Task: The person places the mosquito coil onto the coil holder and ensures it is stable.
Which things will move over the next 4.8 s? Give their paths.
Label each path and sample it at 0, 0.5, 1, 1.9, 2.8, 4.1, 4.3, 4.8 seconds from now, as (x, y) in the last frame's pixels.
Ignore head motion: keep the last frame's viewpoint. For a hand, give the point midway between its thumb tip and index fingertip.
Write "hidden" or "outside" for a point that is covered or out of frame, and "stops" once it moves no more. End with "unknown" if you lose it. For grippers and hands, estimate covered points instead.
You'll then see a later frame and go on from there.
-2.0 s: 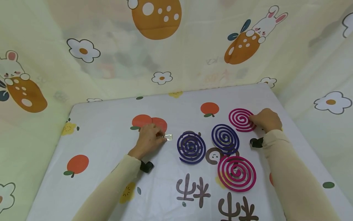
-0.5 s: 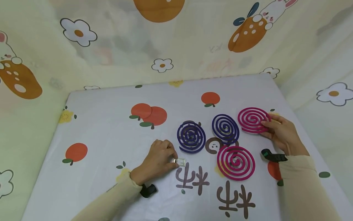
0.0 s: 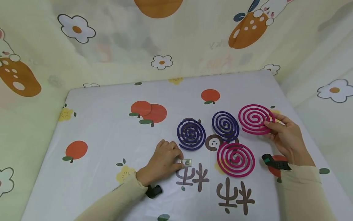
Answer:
pink spiral mosquito coil: (256, 119) (248, 132) (224, 146) (199, 159) (194, 162) stops
left hand: (189, 162) (192, 162) (189, 163) (189, 169) stops
right hand: (270, 116) (263, 127) (239, 140) (211, 147) (203, 148) (198, 150) stops

